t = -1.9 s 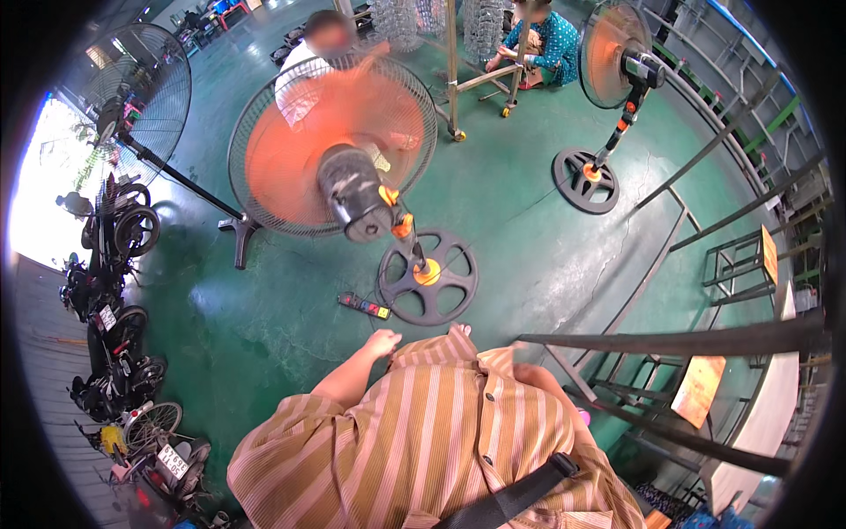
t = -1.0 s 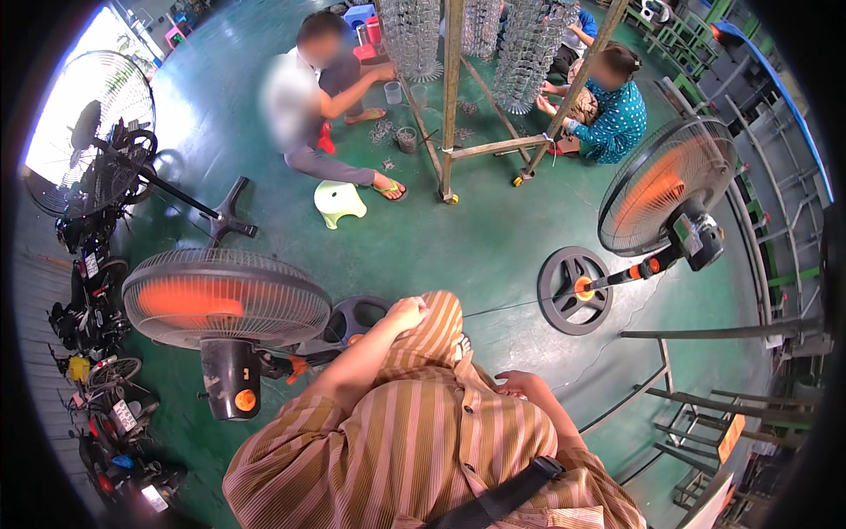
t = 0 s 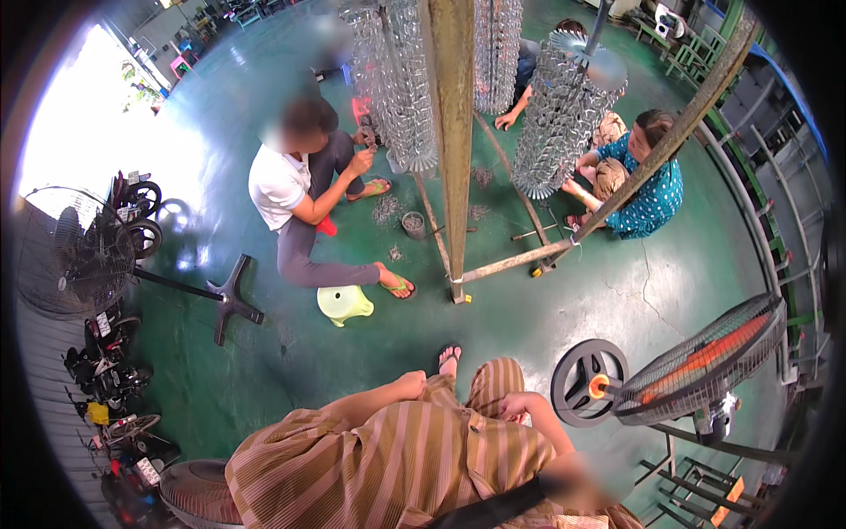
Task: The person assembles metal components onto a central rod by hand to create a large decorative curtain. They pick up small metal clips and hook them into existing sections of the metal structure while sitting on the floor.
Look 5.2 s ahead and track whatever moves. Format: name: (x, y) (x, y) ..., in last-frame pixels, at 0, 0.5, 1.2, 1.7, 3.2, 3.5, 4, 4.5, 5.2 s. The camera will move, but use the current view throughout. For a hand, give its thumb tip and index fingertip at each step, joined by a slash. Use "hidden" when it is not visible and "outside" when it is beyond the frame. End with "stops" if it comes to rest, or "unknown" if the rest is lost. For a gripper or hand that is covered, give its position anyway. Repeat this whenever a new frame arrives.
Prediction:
light green plastic stool: (344, 303) (344, 303) (344, 303) (344, 303) (384, 324) (384, 316) stops
left hand: (424, 386)/(421, 387) (440, 376)/(440, 376) (375, 355)/(376, 357) (332, 333)/(330, 326) (385, 324)/(384, 317) (390, 293)/(392, 286) (394, 260)/(393, 259) (405, 264)/(404, 266) (418, 271)/(419, 269)
right hand: (501, 421)/(503, 420) (522, 387)/(523, 388) (456, 359)/(461, 358) (413, 342)/(420, 319) (421, 273)/(433, 268) (412, 271)/(423, 265) (410, 286)/(423, 280) (403, 276)/(413, 269) (418, 225)/(426, 222)

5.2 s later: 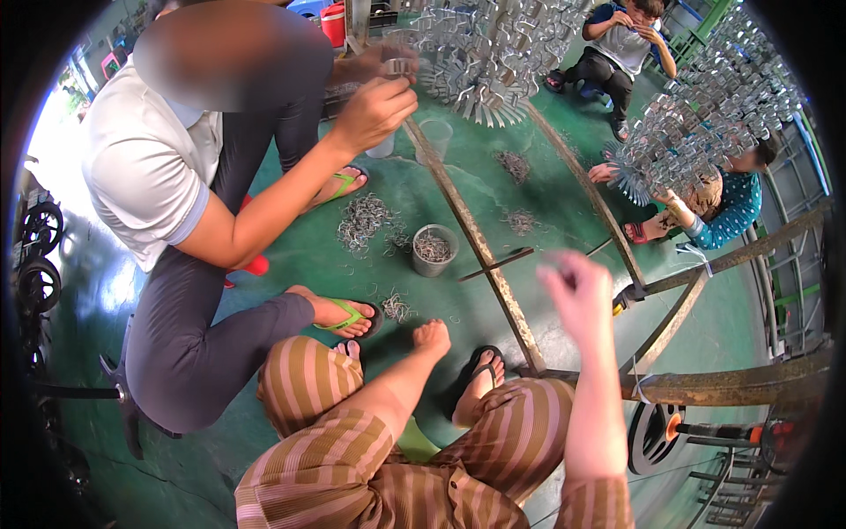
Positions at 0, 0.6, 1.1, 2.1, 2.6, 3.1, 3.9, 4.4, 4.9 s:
left hand: (439, 331)/(438, 326) (446, 316)/(441, 313) (453, 306)/(448, 304) (458, 311)/(453, 309) (460, 309)/(455, 308) (454, 317)/(450, 314) (498, 166)/(492, 161) (487, 159)/(481, 158) (487, 163)/(482, 161)
right hand: (541, 269)/(550, 259) (489, 106)/(503, 111) (497, 98)/(507, 97) (516, 115)/(522, 118) (526, 126)/(531, 126) (538, 134)/(546, 134) (514, 179)/(520, 169) (514, 97)/(529, 99) (538, 93)/(549, 94)

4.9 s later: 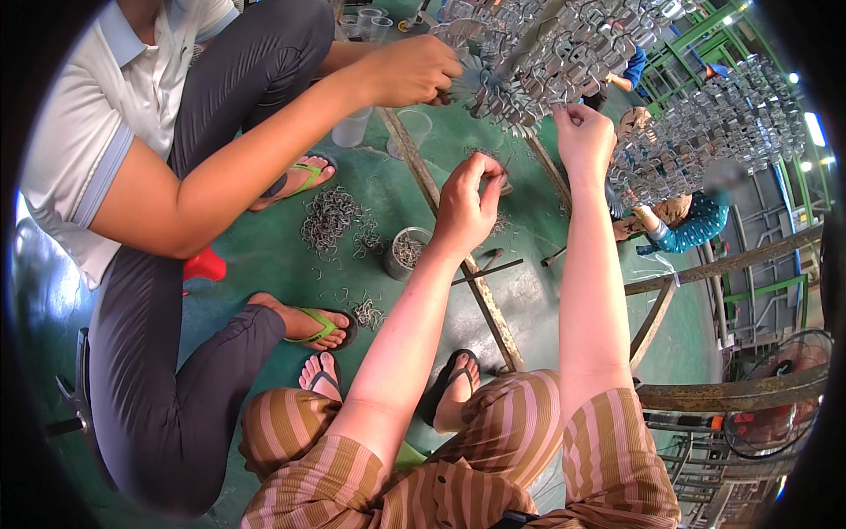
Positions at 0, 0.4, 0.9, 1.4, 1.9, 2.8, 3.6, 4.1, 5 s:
bunch of small wire hooks: (504, 176) (510, 188) (504, 189) (499, 194) (496, 194) (494, 200) (496, 202) (499, 203) (537, 167)
left hand: (501, 177)/(497, 174) (505, 183)/(503, 181) (499, 184)/(496, 182) (494, 189)/(489, 187) (493, 193)/(490, 192) (492, 200)/(489, 196) (490, 204)/(486, 201) (493, 205)/(490, 203) (535, 161)/(532, 160)
right hand: (559, 109)/(566, 110) (562, 108)/(568, 112) (555, 97)/(559, 100) (568, 102)/(571, 103) (560, 102)/(560, 109) (552, 90)/(554, 99) (569, 86)/(568, 90) (568, 108)/(569, 110) (578, 126)/(577, 121)

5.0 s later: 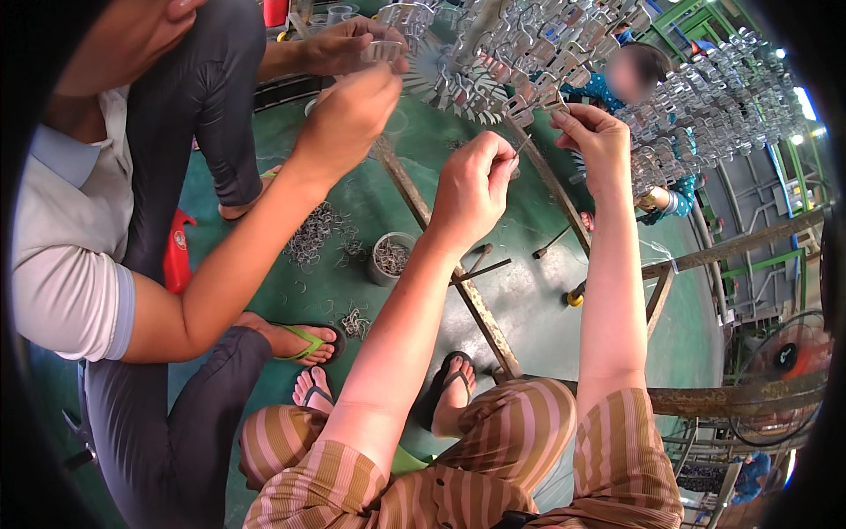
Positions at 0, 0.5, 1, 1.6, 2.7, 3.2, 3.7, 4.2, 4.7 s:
bunch of small wire hooks: (513, 164) (494, 158) (518, 154) (535, 152) (520, 141) (470, 153) hidden hidden hidden
silver rectangular metal buckle: (551, 104) (529, 88) (545, 118) (550, 121) (547, 109) (549, 88) hidden hidden hidden
left hand: (510, 158)/(507, 156) (492, 157)/(487, 156) (513, 152)/(512, 150) (528, 151)/(528, 149) (514, 147)/(513, 133) (481, 154)/(475, 139) (424, 175)/(418, 167) (426, 236)/(419, 225) (440, 305)/(436, 295)
right hand: (558, 113)/(556, 108) (533, 93)/(536, 90) (552, 134)/(552, 130) (558, 138)/(557, 135) (552, 128)/(553, 127) (547, 99)/(552, 98) (536, 133)/(543, 131) (480, 321)/(489, 293) (455, 346)/(470, 331)

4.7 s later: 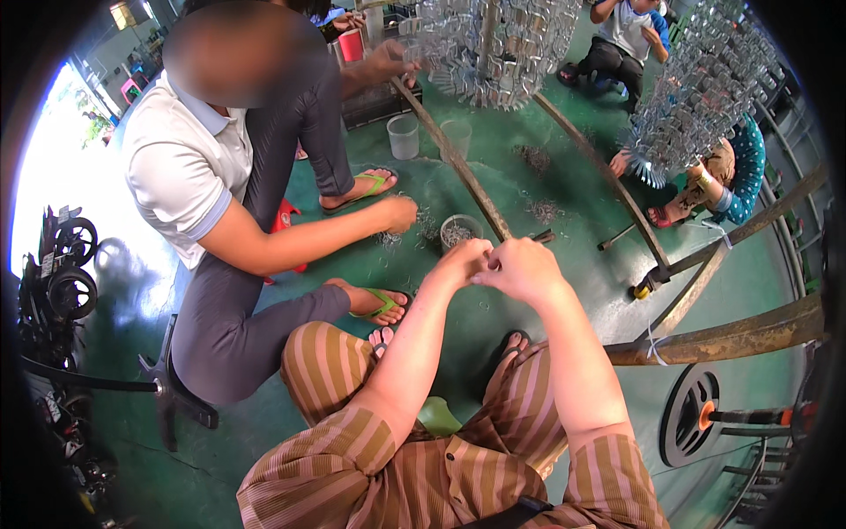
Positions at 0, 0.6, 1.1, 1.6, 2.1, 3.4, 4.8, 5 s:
left hand: (487, 266)/(486, 260) (418, 284)/(418, 284) (481, 320)/(478, 319) (484, 319)/(482, 317) (483, 319)/(483, 316) (502, 293)/(500, 289) (519, 122)/(516, 124) (518, 122)/(514, 123)
right hand: (481, 281)/(498, 273) (554, 233)/(562, 231) (562, 226)/(568, 226) (533, 145)/(547, 142) (508, 113)/(520, 97) (528, 99)/(532, 99) (547, 117)/(543, 113) (542, 116)/(540, 113)

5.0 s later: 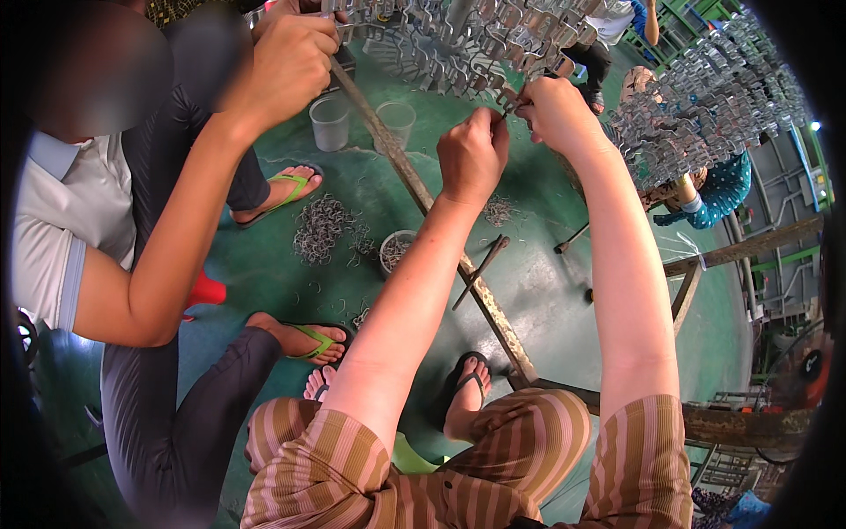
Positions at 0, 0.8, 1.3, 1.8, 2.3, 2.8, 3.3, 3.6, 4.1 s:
small wire hook: (508, 111) (513, 123) (510, 115) (510, 109) (502, 99) (502, 91) (498, 84) (497, 84) (491, 81)
left hand: (501, 122)/(496, 123) (502, 125)/(501, 127) (500, 125)/(501, 121) (494, 121)/(499, 115) (481, 122)/(488, 115) (477, 124)/(477, 101) (477, 127)/(478, 98) (478, 131)/(480, 101) (469, 100)/(475, 93)
right hand: (531, 115)/(527, 110) (520, 103)/(523, 100) (518, 107)/(520, 102) (515, 104)/(516, 99) (504, 95)/(508, 95) (505, 87)/(511, 88) (498, 81)/(504, 79) stops

